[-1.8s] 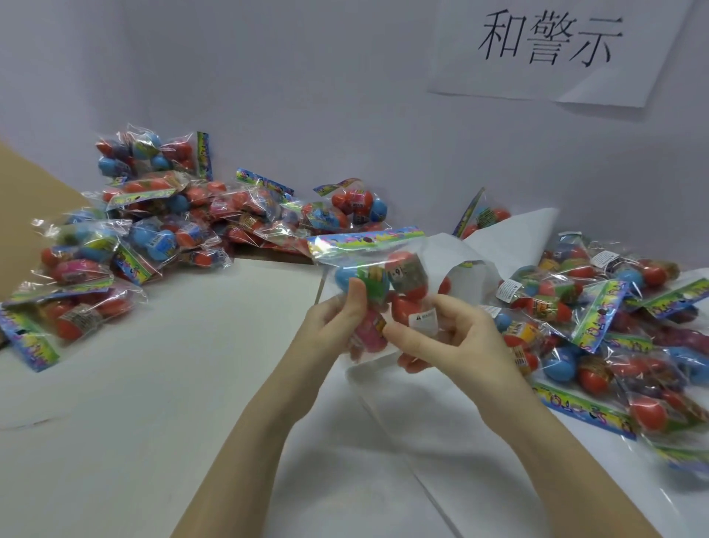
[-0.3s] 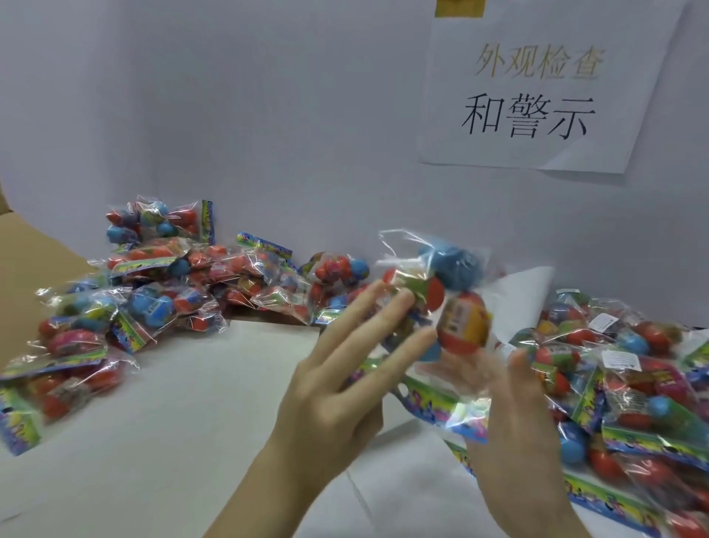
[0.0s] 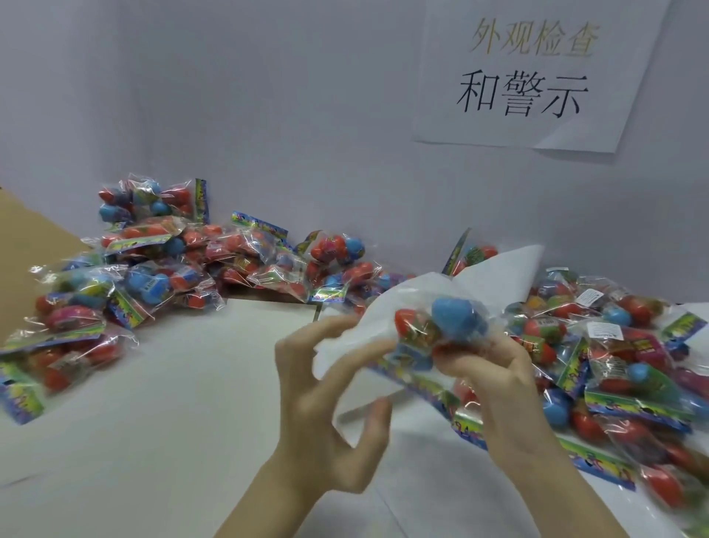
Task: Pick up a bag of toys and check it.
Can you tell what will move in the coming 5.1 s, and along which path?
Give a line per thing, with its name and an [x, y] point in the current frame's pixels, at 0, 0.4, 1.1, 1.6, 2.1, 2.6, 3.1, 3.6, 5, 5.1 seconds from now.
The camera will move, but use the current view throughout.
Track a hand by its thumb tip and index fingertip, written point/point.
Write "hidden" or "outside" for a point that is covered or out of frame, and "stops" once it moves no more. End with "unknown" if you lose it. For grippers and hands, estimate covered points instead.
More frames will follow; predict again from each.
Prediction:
bag of red and blue toy eggs: [432, 344] [381, 338] [370, 347] [361, 334] [354, 343] [356, 361] [380, 392] [377, 362] [355, 345] [354, 342]
left hand: [385, 389]/[393, 339] [384, 353]/[397, 354] [380, 352]/[380, 340] [389, 360]/[385, 348] [379, 359]/[372, 321] [375, 358]/[367, 345] [370, 344]/[367, 378] [377, 343]/[393, 357] [383, 356]/[389, 346] [382, 360]/[383, 344]
right hand: [430, 364]/[425, 339] [416, 371]/[407, 301] [359, 416]/[367, 397] [362, 405]/[371, 351] [362, 407]/[358, 396] [377, 368]/[382, 341] [396, 353]/[392, 357] [389, 372]/[380, 334] [382, 371]/[397, 380] [381, 385]/[390, 374]

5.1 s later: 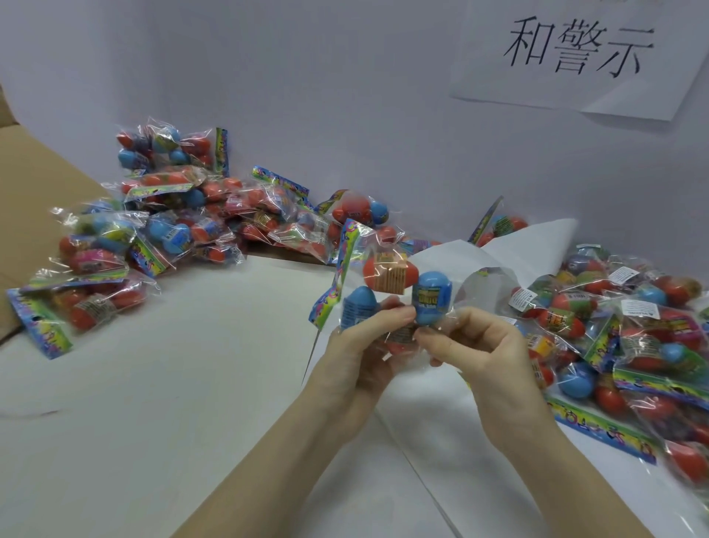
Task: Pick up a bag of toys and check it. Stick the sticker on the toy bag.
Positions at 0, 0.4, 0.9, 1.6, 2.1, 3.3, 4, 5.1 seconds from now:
bag of red and blue toy eggs: [388, 297] [380, 287] [374, 293] [390, 312] [404, 283] [388, 260] [395, 260] [470, 309]
left hand: [418, 316]/[417, 302] [409, 312]/[400, 302] [396, 311]/[396, 310] [389, 283]/[397, 287] [412, 326]/[398, 283] [388, 285]/[404, 274] [383, 288]/[404, 277] [402, 321]/[422, 305]
right hand: [412, 342]/[420, 333] [434, 323]/[425, 327] [410, 351]/[411, 299] [385, 364]/[393, 301] [422, 350]/[418, 288] [472, 298]/[461, 282] [473, 299]/[456, 317] [480, 286]/[481, 290]

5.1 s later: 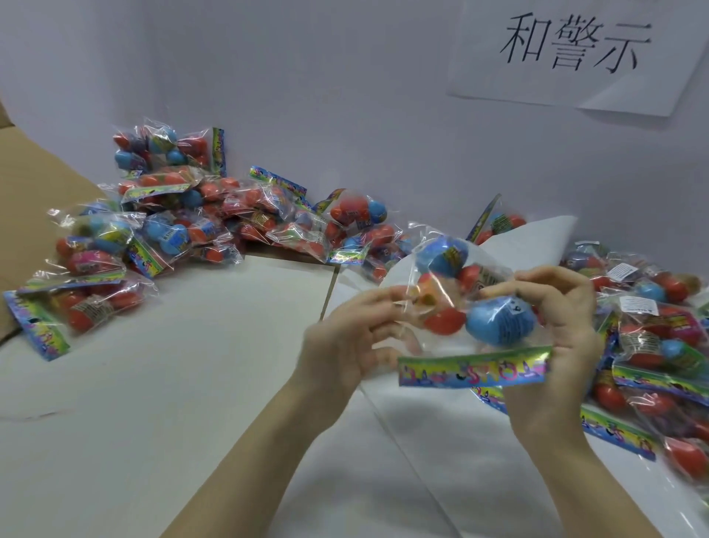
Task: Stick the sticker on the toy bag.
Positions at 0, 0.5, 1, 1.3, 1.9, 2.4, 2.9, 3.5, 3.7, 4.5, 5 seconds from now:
bag of red and blue toy eggs: [468, 307] [390, 319] [403, 315] [406, 322] [426, 339] [431, 341] [448, 332] [421, 320] [408, 284] [308, 259] [370, 296]
left hand: [398, 320]/[419, 304] [396, 308]/[391, 295] [429, 324]/[411, 282] [438, 325]/[408, 267] [379, 278]/[387, 286] [380, 280]/[392, 299] [414, 297]/[416, 295] [418, 287]/[372, 262] [418, 302]/[408, 289] [338, 261]/[354, 258] [397, 308]/[397, 302]
right hand: [477, 284]/[477, 288] [464, 283]/[459, 252] [468, 297]/[467, 272] [469, 294]/[469, 271] [481, 283]/[481, 284] [483, 284]/[483, 272] [501, 281]/[495, 279] [467, 294]/[455, 292] [463, 305]/[456, 293] [477, 281]/[469, 277] [398, 347]/[436, 291]

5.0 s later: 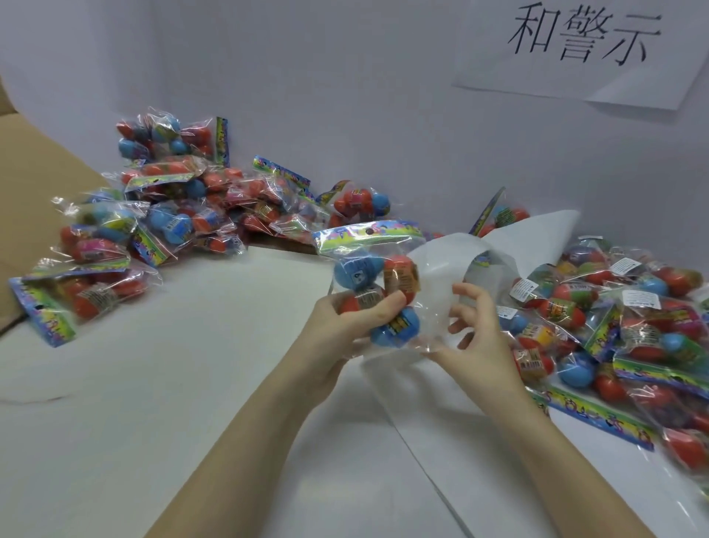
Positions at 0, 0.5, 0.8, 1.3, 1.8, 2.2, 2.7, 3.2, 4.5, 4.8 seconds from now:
bag of red and blue toy eggs: [374, 286] [315, 248] [315, 232] [348, 254] [349, 279] [350, 276] [351, 281] [348, 280] [323, 276] [321, 276]
white sticker backing sheet: [419, 364] [439, 351] [442, 362] [419, 371] [407, 375] stops
left hand: [403, 297]/[401, 292] [332, 247]/[357, 245] [337, 253]/[369, 229] [374, 270]/[399, 268] [364, 269]/[384, 273] [366, 268]/[386, 272] [367, 271]/[386, 282] [366, 269]/[382, 278] [356, 265]/[361, 267] [353, 267]/[355, 269]
right hand: [402, 337]/[440, 283] [443, 307]/[470, 266] [431, 307]/[477, 277] [433, 307]/[428, 289] [433, 312]/[425, 288] [428, 302]/[420, 286] [424, 306]/[423, 308] [421, 303]/[439, 281] [421, 312]/[428, 299] [425, 314]/[428, 304]

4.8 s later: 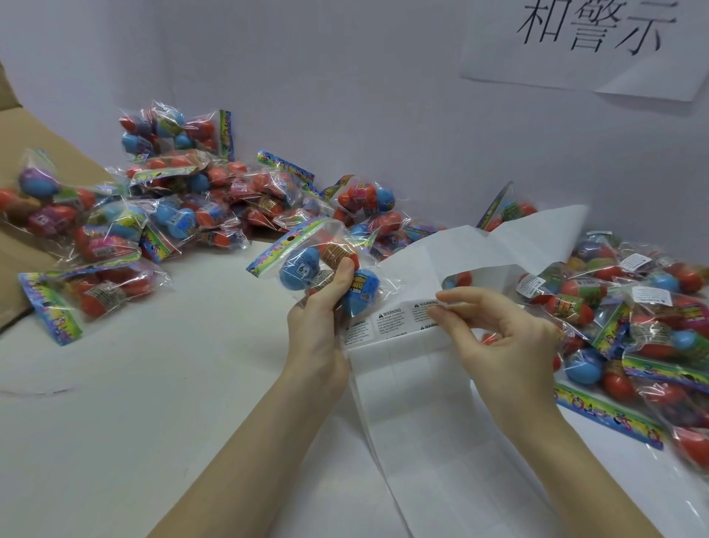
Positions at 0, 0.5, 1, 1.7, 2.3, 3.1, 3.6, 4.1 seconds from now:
bag of red and blue toy eggs: [325, 271] [318, 271] [312, 239] [357, 260] [365, 265] [390, 271] [400, 290] [400, 287]
small white warning sticker: [427, 311] [420, 313] [439, 311] [414, 329] [499, 268] [477, 249] [471, 246] [488, 239]
left hand: [357, 261]/[359, 264] [350, 257]/[346, 267] [346, 242]/[354, 247] [384, 272]/[401, 271] [410, 280]/[402, 268] [410, 305]/[410, 288] [410, 302]/[420, 298] [433, 303]/[429, 294]
right hand: [430, 309]/[433, 300] [429, 310]/[432, 309] [453, 304]/[452, 300] [416, 328]/[418, 329] [506, 277]/[518, 272] [422, 318]/[481, 257] [411, 345]/[470, 256] [413, 337]/[484, 252]

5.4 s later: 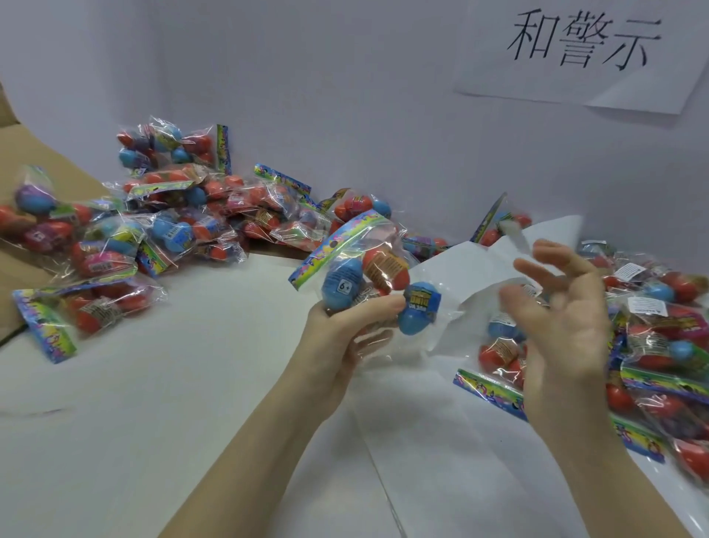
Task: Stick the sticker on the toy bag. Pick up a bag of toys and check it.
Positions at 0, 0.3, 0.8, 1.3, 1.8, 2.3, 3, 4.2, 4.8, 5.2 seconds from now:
bag of red and blue toy eggs: [371, 284] [381, 297] [384, 297] [381, 288] [387, 294] [647, 246] stops
small white warning sticker: [516, 236] [444, 333] [437, 332] [434, 328] [428, 345] hidden hidden hidden hidden hidden
bag of red toy eggs: [298, 233] [298, 233] [298, 233] [298, 233] [298, 233] [298, 233] [301, 233] [436, 342] [437, 283] [421, 315]
left hand: [403, 309]/[410, 293] [414, 318]/[416, 296] [420, 319]/[419, 296] [437, 348]/[424, 301] [418, 348]/[424, 311] [294, 251]/[311, 267] [306, 224]/[298, 256] [432, 322]/[429, 322] [391, 281]/[410, 288] [433, 325]/[430, 317]
right hand: [488, 298]/[526, 252] [470, 330]/[455, 322] [428, 337]/[442, 321] [420, 308]/[433, 284] [441, 329]/[409, 325] [468, 277]/[494, 253] [431, 349]/[450, 332] [433, 340]/[420, 324] [451, 290]/[433, 287] [430, 326]/[429, 294]

